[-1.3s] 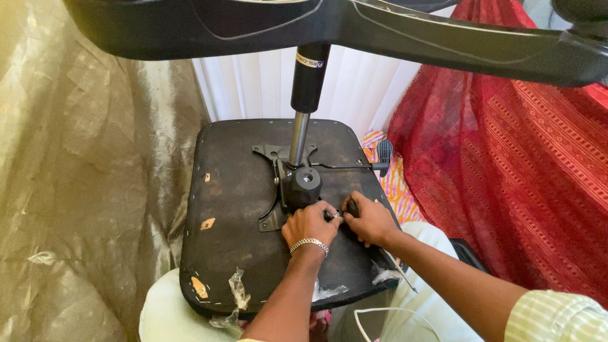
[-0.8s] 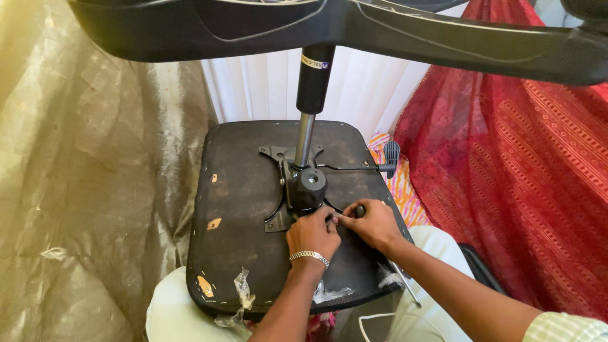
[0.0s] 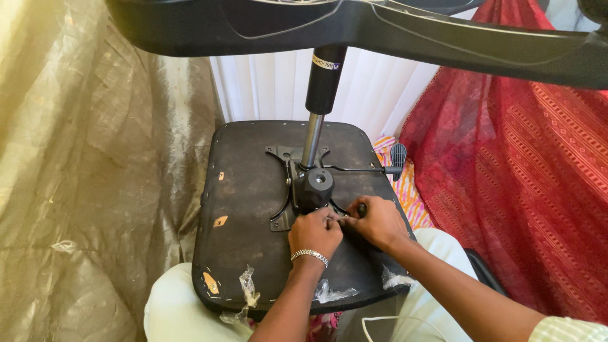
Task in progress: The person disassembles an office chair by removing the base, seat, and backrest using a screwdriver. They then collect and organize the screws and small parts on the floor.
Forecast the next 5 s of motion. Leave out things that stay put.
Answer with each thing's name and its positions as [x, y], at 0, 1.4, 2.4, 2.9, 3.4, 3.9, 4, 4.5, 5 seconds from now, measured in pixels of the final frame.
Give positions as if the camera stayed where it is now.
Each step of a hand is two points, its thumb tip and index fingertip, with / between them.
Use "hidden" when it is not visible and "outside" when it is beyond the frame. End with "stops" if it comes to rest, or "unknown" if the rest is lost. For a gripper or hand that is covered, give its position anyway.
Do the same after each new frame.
black-handled screwdriver: [362, 210] [361, 216] [369, 212] [391, 233] [385, 227] [383, 225] [382, 225] [386, 219] [372, 169]
small metal screw: [341, 219] [343, 221] [343, 219] [339, 193] [340, 171] [337, 169] [338, 169] [340, 170] [335, 175]
left hand: [332, 222]/[335, 219] [342, 223]/[339, 213] [338, 222]/[337, 221] [335, 197]/[336, 196] [335, 172]/[331, 173] [329, 169]/[329, 169] [331, 169]/[331, 172] [333, 173]/[335, 174] [303, 172]/[331, 166]
right hand: [347, 222]/[355, 214] [349, 227]/[353, 219] [344, 224]/[348, 221] [346, 199]/[345, 196] [350, 178]/[346, 176] [347, 175]/[344, 173] [346, 175]/[342, 172] [346, 178]/[343, 161] [339, 183]/[339, 174]

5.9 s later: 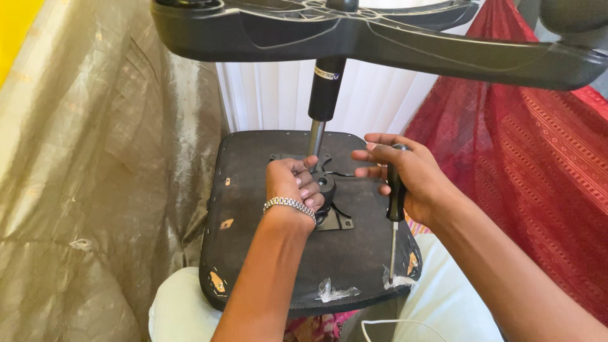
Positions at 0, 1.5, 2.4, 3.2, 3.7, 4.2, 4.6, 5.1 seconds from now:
black-handled screwdriver: [395, 211] [394, 117] [507, 147] [510, 149] [498, 143] [514, 145] [549, 149] [550, 171]
five-leg wheeled chair base with gas lift and plate: [328, 73] [347, 56] [381, 55] [396, 50] [382, 54] [406, 51] [447, 49] [472, 84]
left hand: [300, 162]/[312, 159] [292, 9]/[358, 58] outside/[374, 57] [330, 0]/[368, 57] [321, 0]/[372, 62] outside/[388, 52] outside/[431, 46] [423, 38]/[455, 81]
right hand: [373, 148]/[368, 141] [424, 36]/[416, 52] [563, 23]/[466, 56] [545, 35]/[439, 57] [532, 38]/[428, 55] [568, 33]/[462, 50] outside/[510, 53] outside/[524, 87]

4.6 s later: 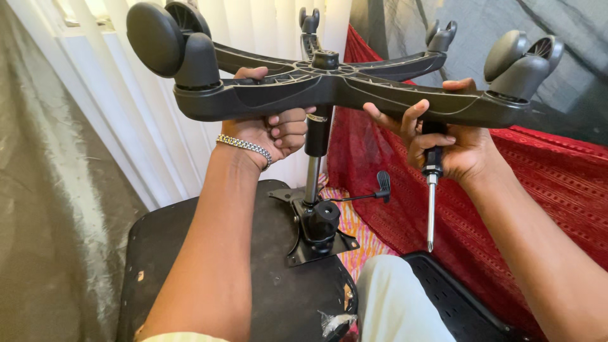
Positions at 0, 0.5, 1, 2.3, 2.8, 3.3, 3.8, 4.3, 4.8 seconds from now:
black-handled screwdriver: [432, 175] [445, 187] [424, 224] [375, 252] [366, 245] [348, 278] [348, 286] [332, 287] [309, 280]
five-leg wheeled chair base with gas lift and plate: [321, 106] [364, 119] [361, 158] [343, 195] [332, 202] [344, 218] stops
black padded chair seat: [237, 276] [237, 276] [237, 276] [237, 276] [237, 276] [228, 279] [213, 324] [200, 330] [172, 326]
left hand: [260, 64]/[306, 107] [309, 89]/[348, 120] [316, 162]/[319, 175] [319, 204]/[337, 212] [312, 220]/[310, 223] [231, 275]/[216, 264] [240, 296]/[203, 278] [224, 282]/[210, 290] [193, 249]/[194, 262]
right hand: [453, 77]/[378, 96] [465, 106]/[405, 114] [430, 164]/[388, 162] [362, 213]/[354, 212] [338, 226]/[333, 218] [293, 259]/[307, 255] [294, 265]/[300, 256] [282, 251]/[290, 260] [252, 234]/[261, 235]

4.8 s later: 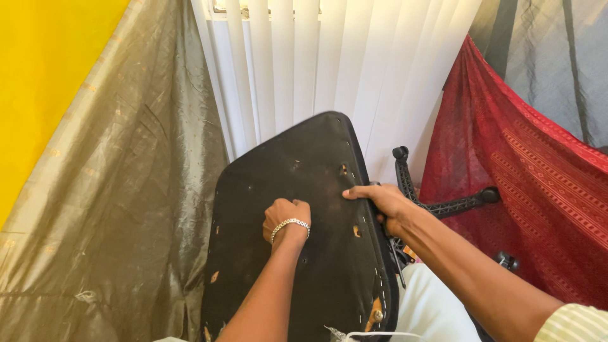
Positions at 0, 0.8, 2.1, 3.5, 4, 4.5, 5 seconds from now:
black-handled screwdriver: [392, 247] [321, 107] [356, 248] [403, 277] [387, 268] [373, 261] [357, 253]
black padded chair seat: [299, 233] [244, 108] [297, 251] [291, 261] [291, 256] [285, 235] [275, 210]
left hand: [296, 201]/[291, 214] [199, 128]/[229, 133] [222, 258]/[209, 283] [271, 274]/[250, 260] [273, 268]/[252, 257] [271, 241]/[250, 231] [277, 235]/[250, 223]
right hand: [349, 196]/[354, 201] [289, 137]/[285, 93] [345, 257]/[341, 251] [327, 277]/[344, 247] [329, 266]/[338, 229] [319, 237]/[327, 206] [290, 268]/[292, 220]

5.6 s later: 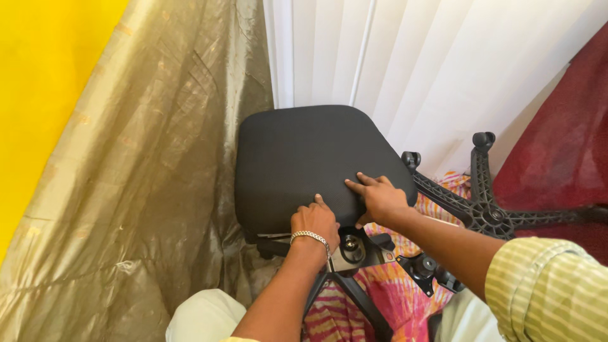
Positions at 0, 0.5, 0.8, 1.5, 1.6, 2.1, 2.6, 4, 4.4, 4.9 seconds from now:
black-handled screwdriver: [426, 218] [430, 229] [421, 263] [450, 280] [454, 282] [446, 284] [445, 284] [470, 325] hidden hidden
black padded chair seat: [318, 173] [316, 166] [311, 191] [326, 226] [325, 221] [318, 212] [322, 214] [314, 260] [313, 221] [317, 176]
black wheeled chair base with wide metal mounting plate: [342, 264] [342, 264] [342, 264] [342, 264] [342, 264] [342, 264] [342, 264] hidden [320, 323] [330, 255]
left hand: [329, 224]/[312, 193] [337, 225]/[307, 205] [326, 267]/[300, 241] [268, 242]/[220, 256] [264, 245]/[230, 277] [249, 248]/[231, 273] [250, 253]/[232, 278] [313, 334]/[272, 258] [308, 283]/[271, 222] [310, 226]/[281, 182]
right hand: [363, 230]/[345, 180] [357, 233]/[345, 187] [342, 270]/[334, 224] [376, 244]/[427, 229] [382, 242]/[408, 249] [391, 243]/[398, 251] [399, 243]/[404, 244] [364, 316]/[362, 257] [354, 270]/[353, 220] [349, 218]/[352, 182]

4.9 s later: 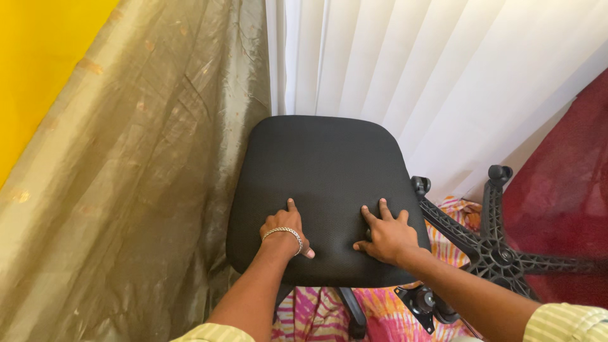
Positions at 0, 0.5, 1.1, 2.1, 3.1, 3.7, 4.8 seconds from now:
black-handled screwdriver: hidden hidden [372, 201] [465, 203] [518, 277] [443, 325] outside
black padded chair seat: [326, 199] [327, 184] [324, 175] [336, 114] stops
black wheeled chair base with wide metal mounting plate: [333, 294] [338, 278] [340, 271] [315, 235] stops
left hand: [313, 256]/[285, 200] [318, 236]/[290, 187] [318, 213]/[311, 205] [419, 200]/[446, 208] [444, 241]/[462, 272] [400, 275]/[411, 296] [431, 318]/outside
right hand: [356, 250]/[363, 208] [359, 231]/[365, 191] [366, 213]/[366, 193] [509, 178]/[497, 155] [487, 271]/[480, 286] [418, 303]/[412, 303] [448, 338]/[437, 336]

